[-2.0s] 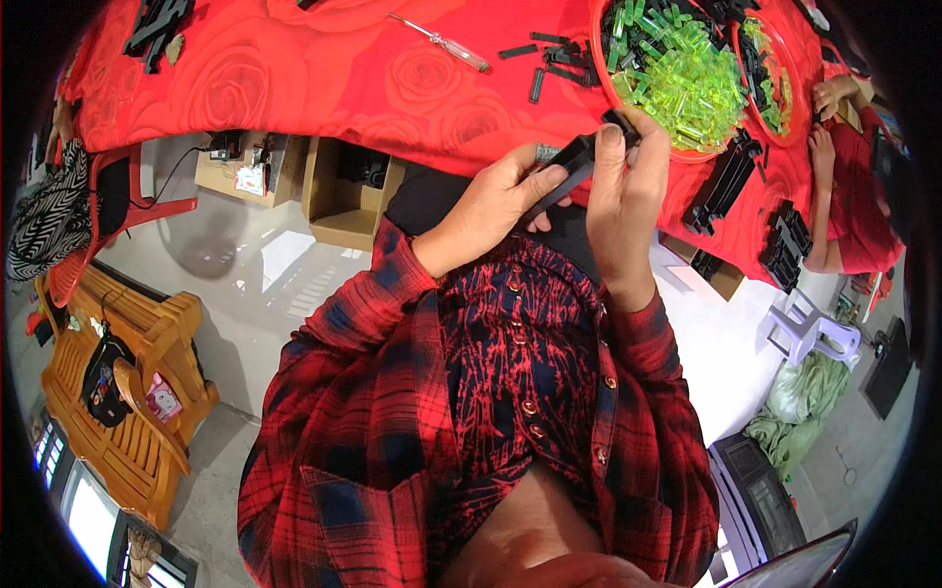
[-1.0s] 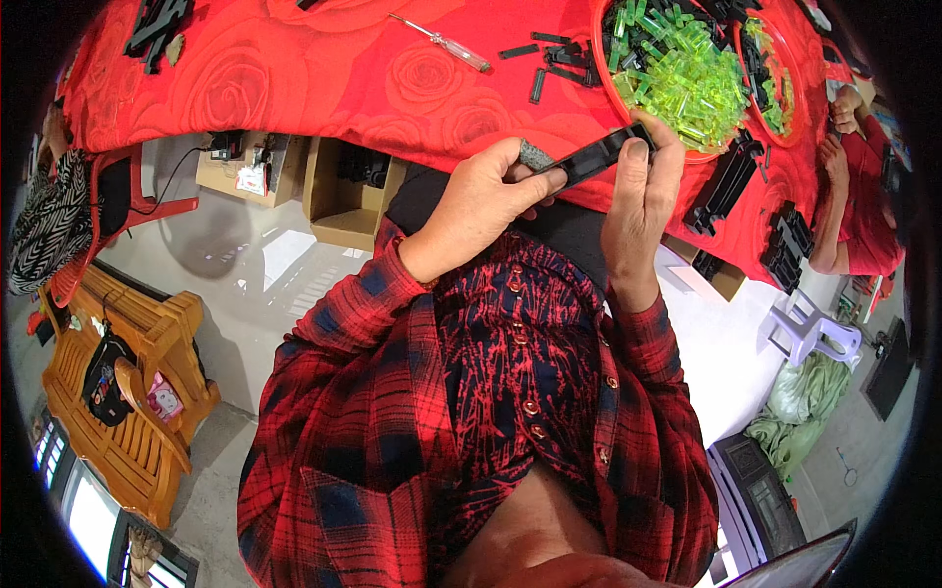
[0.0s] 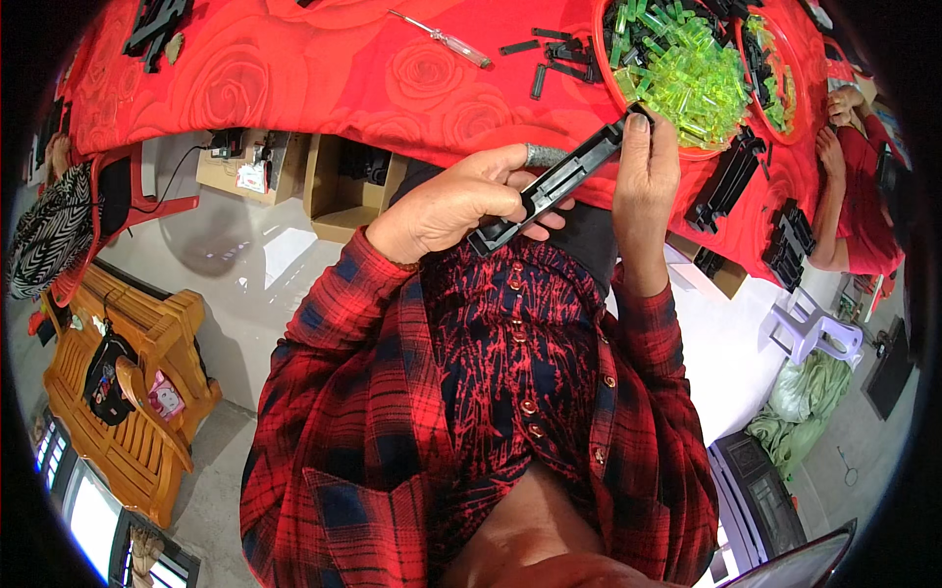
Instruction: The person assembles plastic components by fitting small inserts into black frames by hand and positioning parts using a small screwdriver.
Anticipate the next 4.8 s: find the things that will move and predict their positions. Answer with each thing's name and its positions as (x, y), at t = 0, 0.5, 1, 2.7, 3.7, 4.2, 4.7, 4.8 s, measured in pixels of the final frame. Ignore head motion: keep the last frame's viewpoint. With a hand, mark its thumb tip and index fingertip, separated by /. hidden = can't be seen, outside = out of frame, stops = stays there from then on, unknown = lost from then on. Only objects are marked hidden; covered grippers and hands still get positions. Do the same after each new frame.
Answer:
long black plastic frame: (559, 181) (566, 167) (570, 166) (534, 106) (561, 129) (564, 141) (562, 150) (557, 165)
left hand: (524, 211)/(568, 170) (545, 181)/(538, 196) (557, 179)/(558, 196) (397, 71)/(466, 47) (549, 152)/(536, 149) (555, 161)/(530, 171) (555, 167)/(551, 182) (556, 179)/(557, 185)
right hand: (637, 121)/(630, 110) (636, 129)/(637, 115) (632, 134)/(628, 113) (641, 161)/(626, 138) (658, 78)/(631, 40) (631, 92)/(595, 65) (622, 93)/(601, 82) (630, 86)/(605, 78)

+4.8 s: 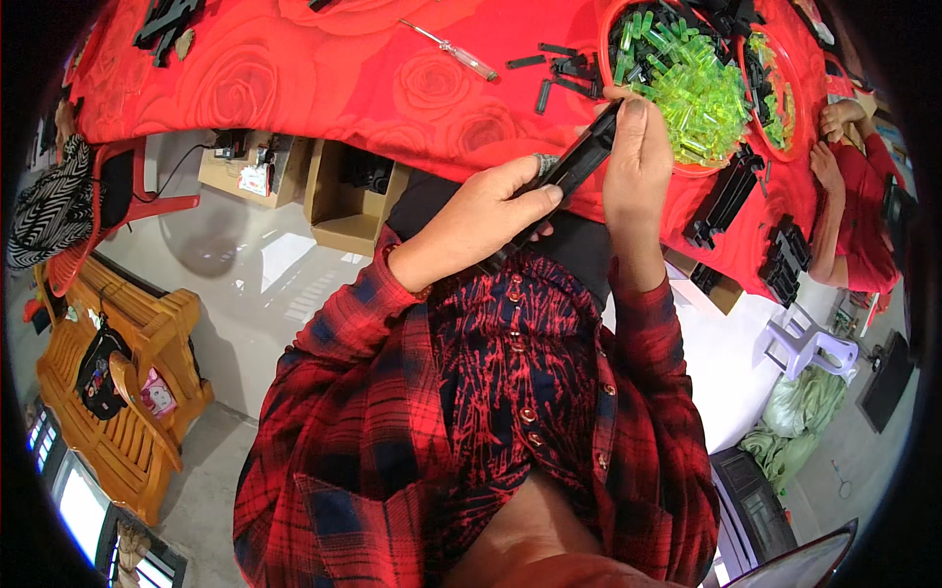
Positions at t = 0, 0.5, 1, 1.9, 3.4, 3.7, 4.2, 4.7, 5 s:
long black plastic frame: (559, 179) (556, 171) (558, 175) (545, 199) (532, 182) (521, 186) (503, 167) (513, 174) (517, 167)
left hand: (558, 193)/(558, 198) (553, 185)/(532, 193) (554, 187)/(533, 174) (520, 209)/(545, 183) (521, 184)/(488, 170) (508, 196)/(501, 176) (486, 180)/(476, 180) (502, 183)/(497, 187) (504, 175)/(497, 179)
right hand: (633, 103)/(608, 95) (601, 125)/(593, 113) (589, 141)/(590, 123) (617, 110)/(597, 112) (578, 139)/(579, 124) (589, 120)/(575, 120) (565, 104)/(553, 102) (561, 127)/(563, 113) (572, 117)/(565, 109)

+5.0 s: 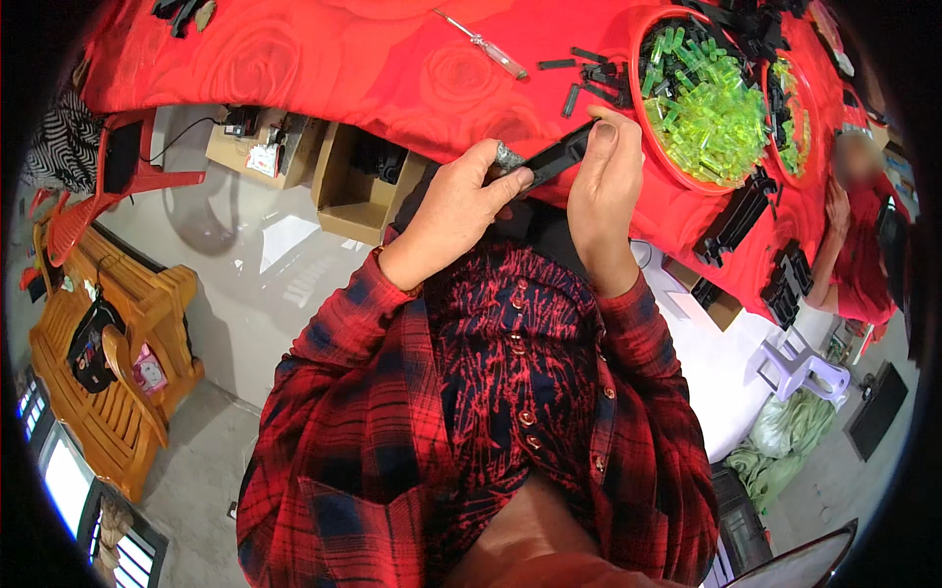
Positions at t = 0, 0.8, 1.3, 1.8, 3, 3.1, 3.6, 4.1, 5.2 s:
long black plastic frame: (540, 169) (517, 182) (477, 163) (418, 149) (564, 157) stops
small clear-handled screwdriver: (486, 46) (486, 46) (486, 46) (536, 30) (631, 185) (630, 185) (626, 180) (623, 178) (594, 185)
left hand: (527, 176)/(518, 180) (491, 135)/(531, 164) (447, 190)/(450, 149) (415, 205)/(395, 157) (549, 175)/(550, 146) stops
right hand: (600, 125)/(593, 116) (604, 96)/(587, 98) (568, 88)/(552, 97) (542, 49)/(561, 54) (644, 192)/(650, 196) (638, 189)/(644, 194) (637, 185)/(644, 187) (636, 185)/(642, 191) (618, 205)/(620, 203)

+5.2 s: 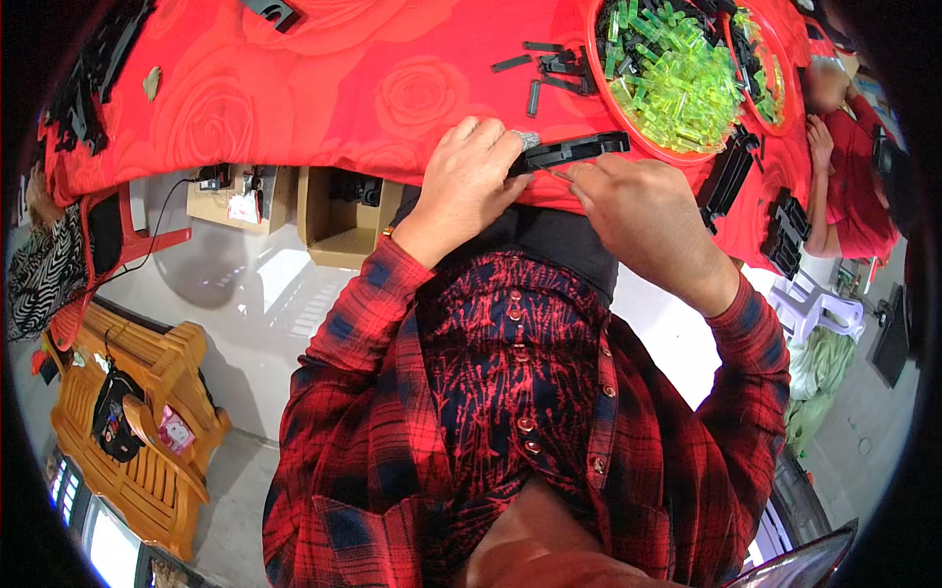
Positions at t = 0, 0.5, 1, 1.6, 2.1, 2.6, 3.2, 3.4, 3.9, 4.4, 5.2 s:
long black plastic frame: (539, 157) (529, 171) (487, 187) (519, 138) (555, 205) (556, 232) (551, 240) (551, 252) (540, 239) (532, 214) (512, 200)
small clear-handled screwdriver: (571, 181) (546, 80) (470, 31) (478, 29) stops
left hand: (521, 179)/(513, 153) (521, 192)/(519, 156) (472, 216)/(468, 181) (521, 172)/(516, 128) (533, 221)/(541, 189) (545, 238)/(543, 228) (545, 241)/(544, 212) (523, 232)/(554, 221) (517, 228)/(554, 232) (503, 214)/(534, 203) (490, 229)/(501, 181)
right hand: (599, 197)/(601, 195) (561, 92)/(560, 80) (491, 60)/(495, 33) (528, 195)/(534, 177) (616, 166)/(636, 121) (576, 215)/(581, 189) (575, 218)/(577, 203) (625, 172)/(607, 166) (588, 176)/(596, 134) (527, 221)/(553, 174) (506, 205)/(518, 203)

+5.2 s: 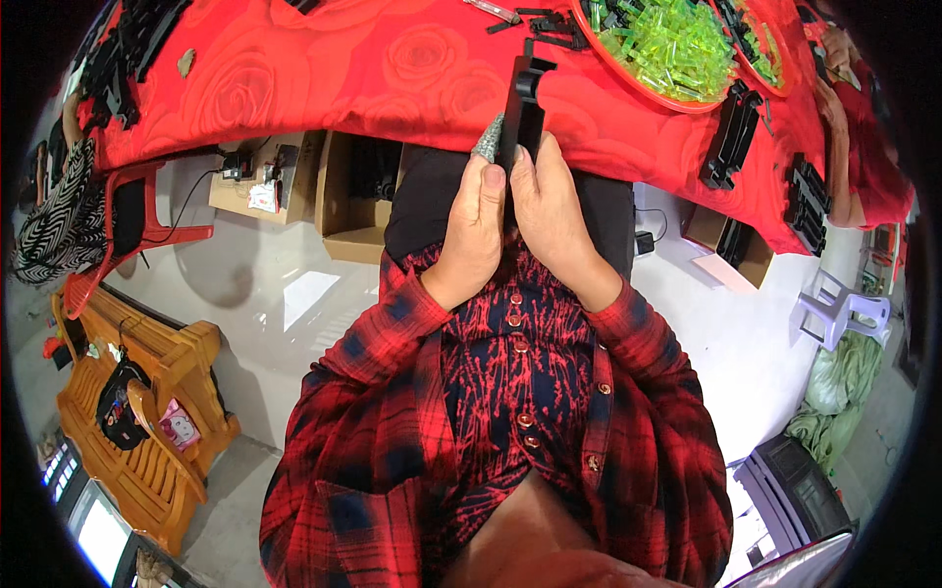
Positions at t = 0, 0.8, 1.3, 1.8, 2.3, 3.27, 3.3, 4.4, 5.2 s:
long black plastic frame: (514, 144) (501, 150) (504, 148) (462, 133) (487, 131) (490, 144) (491, 144) (500, 143) (472, 113)
left hand: (491, 165)/(502, 128) (468, 148)/(510, 141) (480, 148)/(512, 132) (442, 138)/(473, 130) (464, 139)/(488, 133) (463, 152)/(480, 151) (465, 152)/(481, 152) (478, 149)/(491, 145) (441, 110)/(485, 119)
right hand: (509, 150)/(521, 153) (521, 180)/(531, 126) (514, 182)/(514, 119) (486, 167)/(473, 110) (494, 168)/(497, 111) (498, 179)/(504, 129) (498, 181)/(504, 129) (509, 182)/(517, 139) (558, 125)/(561, 91)

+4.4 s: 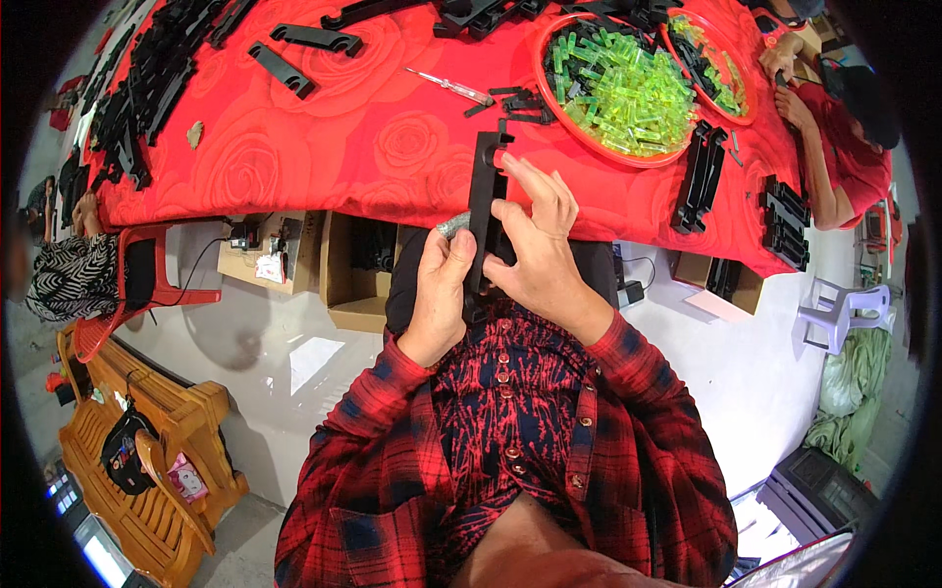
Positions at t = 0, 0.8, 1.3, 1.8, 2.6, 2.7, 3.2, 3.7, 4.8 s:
long black plastic frame: (481, 220) (455, 195) (490, 212) (488, 153) (519, 158) (519, 160) (525, 164) (505, 167) (495, 188)
small clear-handled screwdriver: (452, 85) (452, 85) (452, 85) (452, 85) (452, 85) (452, 85) (452, 85) (452, 85) (573, 97)
left hand: (462, 229)/(475, 222) (427, 195)/(467, 199) (454, 185)/(495, 214) (485, 148)/(500, 142) (514, 179)/(511, 188) (516, 180)/(509, 186) (525, 174)/(515, 197) (505, 178)/(512, 202) (499, 215)/(481, 175)
right hand: (492, 256)/(496, 217) (531, 200)/(530, 169) (536, 147)/(525, 131) (555, 186)/(557, 162) (565, 95)/(548, 77) (557, 88)/(533, 77) (563, 107)/(540, 92) (537, 111)/(522, 99) (587, 107)/(591, 102)

